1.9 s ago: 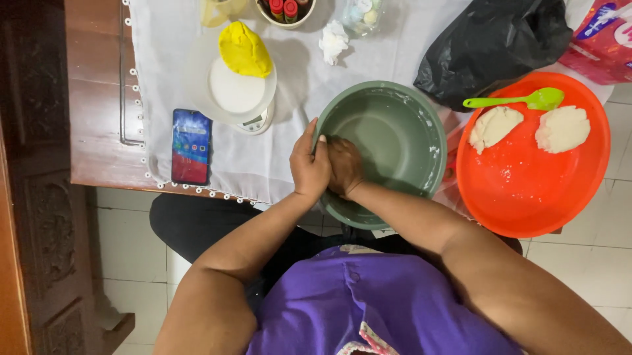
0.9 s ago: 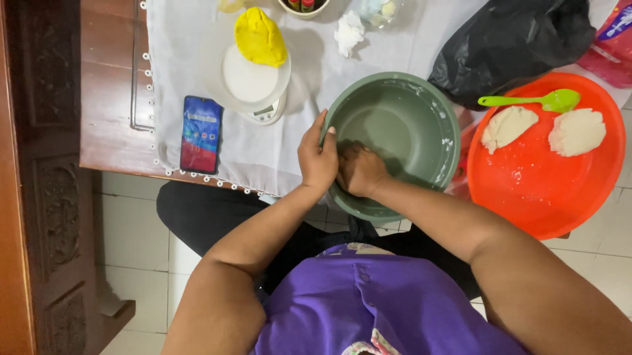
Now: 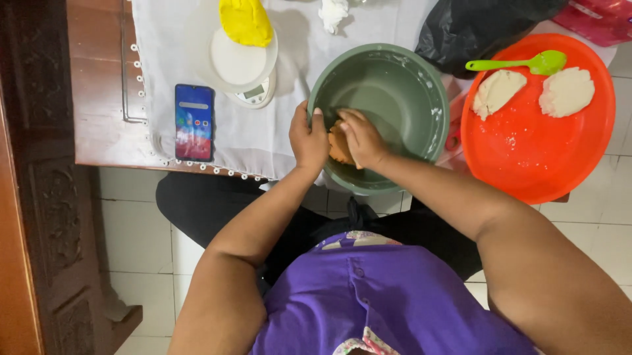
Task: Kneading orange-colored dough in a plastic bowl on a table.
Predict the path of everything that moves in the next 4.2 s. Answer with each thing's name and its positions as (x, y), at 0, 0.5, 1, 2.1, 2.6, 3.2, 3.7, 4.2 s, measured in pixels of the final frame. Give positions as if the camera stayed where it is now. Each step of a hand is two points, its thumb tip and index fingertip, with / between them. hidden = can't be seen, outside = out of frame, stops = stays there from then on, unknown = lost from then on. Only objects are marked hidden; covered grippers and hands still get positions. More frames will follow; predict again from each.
orange dough: (339, 146) (348, 150) (358, 153) (353, 137) (349, 142) (344, 147) (343, 145) hidden
left hand: (317, 110)/(315, 100) (318, 114)/(315, 103) (317, 113)/(312, 102) (314, 103)/(311, 92) (317, 98)/(313, 88) stops
right hand: (343, 122)/(338, 113) (318, 122)/(320, 123) (341, 120)/(344, 120) (351, 113)/(354, 117) (318, 124)/(316, 123) (319, 98)/(324, 113) (342, 144)/(349, 146) (322, 130)/(339, 135)

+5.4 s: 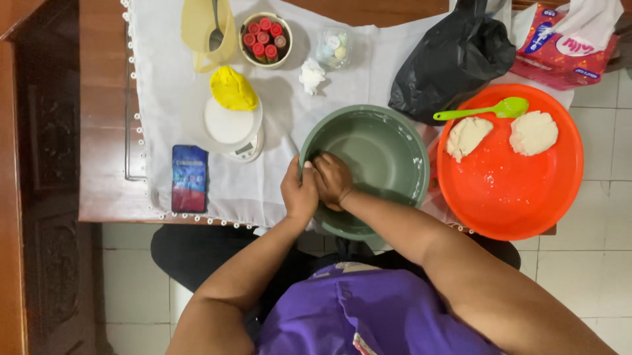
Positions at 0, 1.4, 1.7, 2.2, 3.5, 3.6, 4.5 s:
orange dough: (334, 204) (342, 180) (331, 186) hidden (334, 200) (337, 178) (338, 190)
right hand: (310, 168)/(314, 169) (342, 156)/(344, 165) (335, 166)/(328, 159) (311, 168)/(316, 168) (309, 178)/(324, 181) (337, 143)/(336, 156) (329, 169)/(325, 158)

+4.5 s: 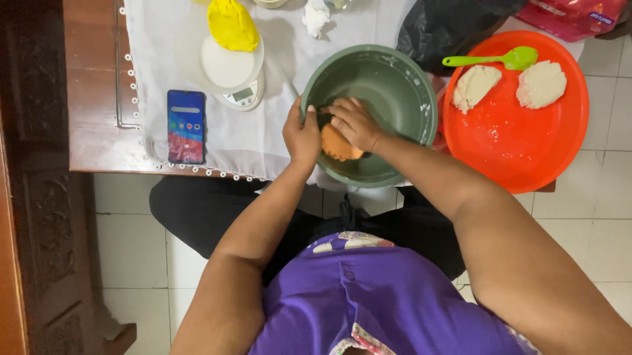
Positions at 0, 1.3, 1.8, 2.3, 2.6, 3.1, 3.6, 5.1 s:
orange dough: (340, 144) (353, 151) (347, 147) (342, 143) (343, 145) (343, 152) (344, 145) (340, 142)
left hand: (312, 106)/(306, 93) (317, 99)/(311, 88) (315, 103)/(313, 90) (314, 105)/(314, 97) (310, 94)/(306, 85) stops
right hand: (331, 121)/(326, 111) (343, 133)/(348, 136) (319, 143)/(322, 139) (338, 114)/(343, 124) (334, 113)/(330, 112) (306, 121)/(313, 124) (320, 100)/(329, 115) (338, 119)/(335, 108)

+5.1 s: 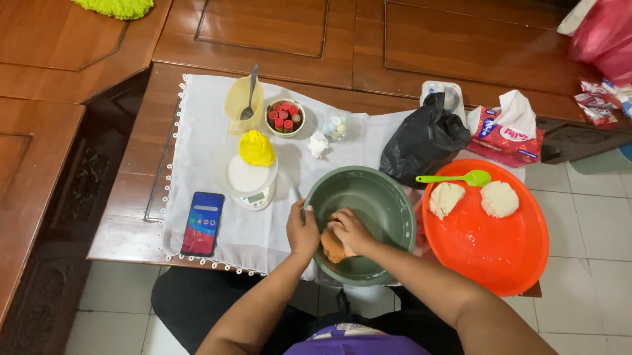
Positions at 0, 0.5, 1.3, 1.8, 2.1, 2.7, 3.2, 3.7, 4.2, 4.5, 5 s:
orange dough: (335, 247) (339, 250) (346, 257) (343, 236) (342, 224) (348, 251) (344, 252) (340, 254) (336, 256) (343, 251) (353, 244)
left hand: (308, 208)/(306, 201) (311, 211)/(309, 205) (309, 207)/(304, 202) (308, 214)/(305, 207) (310, 212)/(305, 201) (311, 212)/(307, 201) (310, 210)/(307, 199) (307, 223)/(303, 215) (314, 210)/(313, 204) (314, 212)/(313, 206) (314, 215)/(306, 207)
right hand: (333, 226)/(331, 217) (308, 232)/(309, 227) (333, 241)/(339, 242) (318, 254)/(329, 253) (345, 196)/(346, 210) (345, 242)/(343, 230) (315, 247)/(316, 245) (310, 230)/(315, 231) (333, 241)/(342, 250) (312, 245)/(318, 243) (319, 219)/(328, 217)

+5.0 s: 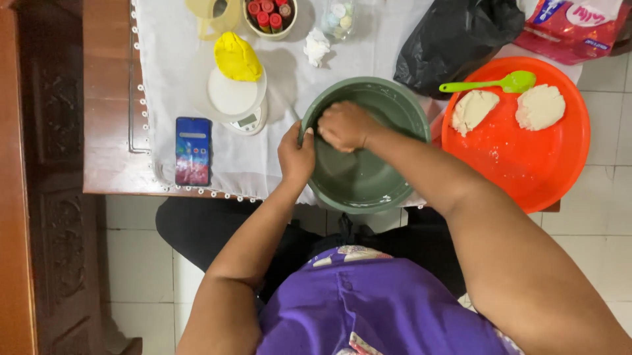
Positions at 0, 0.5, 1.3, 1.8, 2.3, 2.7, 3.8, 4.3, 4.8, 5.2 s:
orange dough: (357, 159) (368, 151) (329, 172) (344, 169) (357, 165) (357, 164) (356, 161) (337, 173) (330, 174) (336, 147)
green plastic bowl: (364, 144) (363, 145) (365, 144) (365, 144) (361, 127) (364, 130) (364, 136) (367, 141) (368, 144) (360, 139)
left hand: (311, 129)/(303, 120) (308, 135)/(303, 121) (310, 135)/(304, 122) (313, 137)/(306, 125) (307, 118)/(303, 109) (306, 122)/(306, 114) (309, 129)/(308, 118) (313, 122)/(312, 116) (314, 123)/(316, 120) (305, 134)/(301, 129)
right hand: (319, 132)/(330, 130) (366, 128)/(376, 135) (323, 172)/(329, 173) (308, 152)/(314, 156) (342, 142)/(349, 140) (335, 174)/(340, 169) (359, 139)/(359, 147) (327, 158)/(321, 151) (309, 157)/(314, 157) (333, 112)/(336, 118)

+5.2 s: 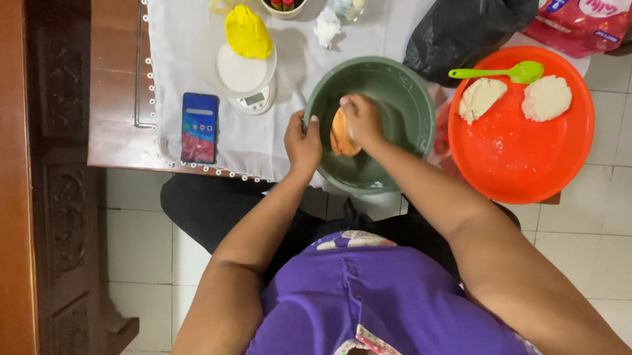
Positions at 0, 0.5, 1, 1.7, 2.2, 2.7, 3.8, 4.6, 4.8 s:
orange dough: (343, 134) (338, 161) (330, 156) (344, 160) (354, 164) (347, 142) (360, 110) (353, 131) (372, 119)
green plastic bowl: (368, 125) (370, 116) (371, 121) (381, 119) (379, 120) (373, 115) stops
left hand: (314, 118)/(310, 113) (313, 108)/(312, 103) (314, 111)/(308, 105) (322, 104)/(319, 97) (324, 107)/(317, 102) (317, 107)/(312, 101) (309, 115)/(304, 105) stops
right hand: (342, 99)/(344, 105) (333, 152)/(346, 160) (316, 138)/(329, 143) (326, 133)/(326, 135) (322, 136)/(329, 141) (343, 115)/(348, 114) (354, 101)/(363, 102) (355, 109)/(354, 119) (373, 91)/(376, 102)

